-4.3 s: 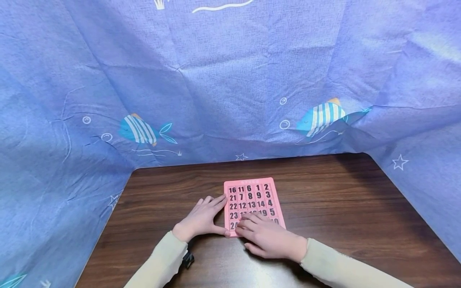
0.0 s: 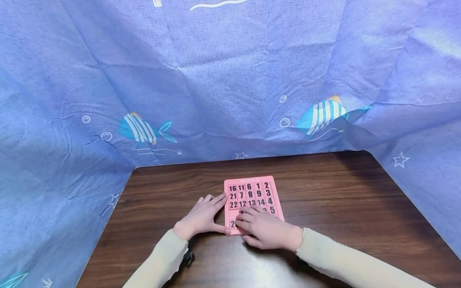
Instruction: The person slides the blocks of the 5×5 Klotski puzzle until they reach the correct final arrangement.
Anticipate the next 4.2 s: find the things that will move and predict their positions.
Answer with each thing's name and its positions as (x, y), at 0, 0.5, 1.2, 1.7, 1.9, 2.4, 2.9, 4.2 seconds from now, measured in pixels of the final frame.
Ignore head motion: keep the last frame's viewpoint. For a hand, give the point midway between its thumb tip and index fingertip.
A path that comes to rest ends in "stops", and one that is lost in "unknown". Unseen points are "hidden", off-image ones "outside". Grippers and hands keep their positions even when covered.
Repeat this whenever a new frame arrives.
pink tile number 22: (233, 205) (233, 205) (234, 214) stops
right hand: (238, 231) (237, 217) (240, 227) (237, 210) (236, 207) (236, 211) (238, 218) (237, 205)

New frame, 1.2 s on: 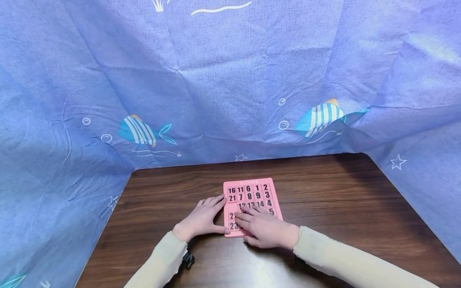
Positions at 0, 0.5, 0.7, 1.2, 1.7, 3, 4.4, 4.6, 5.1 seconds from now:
right hand: (239, 229) (236, 212) (235, 209) (235, 213) (237, 220) (236, 207) (241, 201) (238, 202) (233, 203)

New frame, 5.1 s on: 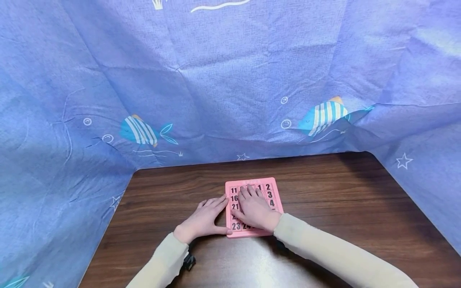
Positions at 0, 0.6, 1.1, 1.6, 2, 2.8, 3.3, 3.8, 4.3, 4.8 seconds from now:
right hand: (235, 203) (259, 198) (258, 198) (251, 200) (266, 206) (268, 201) (272, 205) (279, 224) (277, 218) (278, 226)

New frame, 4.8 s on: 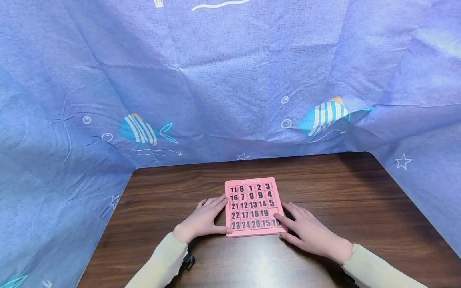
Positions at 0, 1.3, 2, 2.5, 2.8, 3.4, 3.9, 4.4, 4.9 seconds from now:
pink tile number 24: (246, 225) (246, 225) (246, 225) (246, 225) (246, 225) (250, 225) (256, 225) hidden hidden
pink tile number 23: (236, 226) (236, 226) (236, 226) (236, 226) (236, 226) (236, 226) (236, 226) (236, 226) (246, 225)
pink tile number 10: (276, 222) (274, 212) hidden hidden hidden hidden hidden (274, 212) (274, 212)
pink tile number 15: (266, 223) (268, 224) (273, 223) (277, 222) (277, 222) (277, 222) (277, 222) (277, 222) hidden
pink tile number 20: (256, 224) (256, 224) (256, 224) (264, 223) (266, 223) hidden hidden hidden hidden
right hand: (278, 226) (272, 236) (266, 235) (267, 234) (265, 234) (251, 235) (252, 234) (238, 235) (246, 235)

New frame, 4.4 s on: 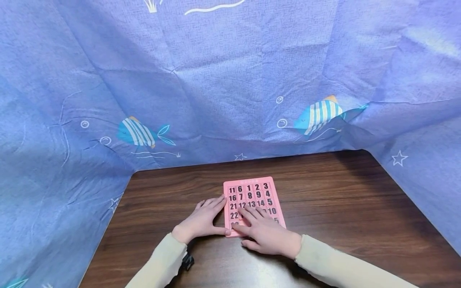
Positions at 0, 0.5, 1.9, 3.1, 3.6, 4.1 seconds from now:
pink tile number 23: (235, 226) (244, 225) stops
right hand: (237, 235) (244, 235) (235, 218) (237, 216) (234, 211) (235, 220)

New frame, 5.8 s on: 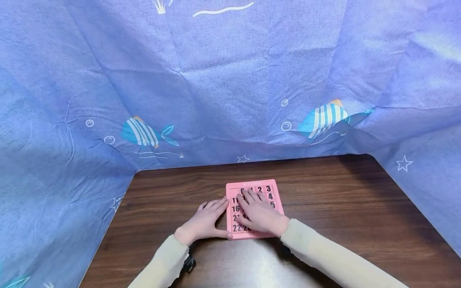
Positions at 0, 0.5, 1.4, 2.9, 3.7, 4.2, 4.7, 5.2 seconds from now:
right hand: (237, 209) (235, 209) (230, 206) (251, 202) (245, 204) (242, 204) (259, 200) (260, 200)

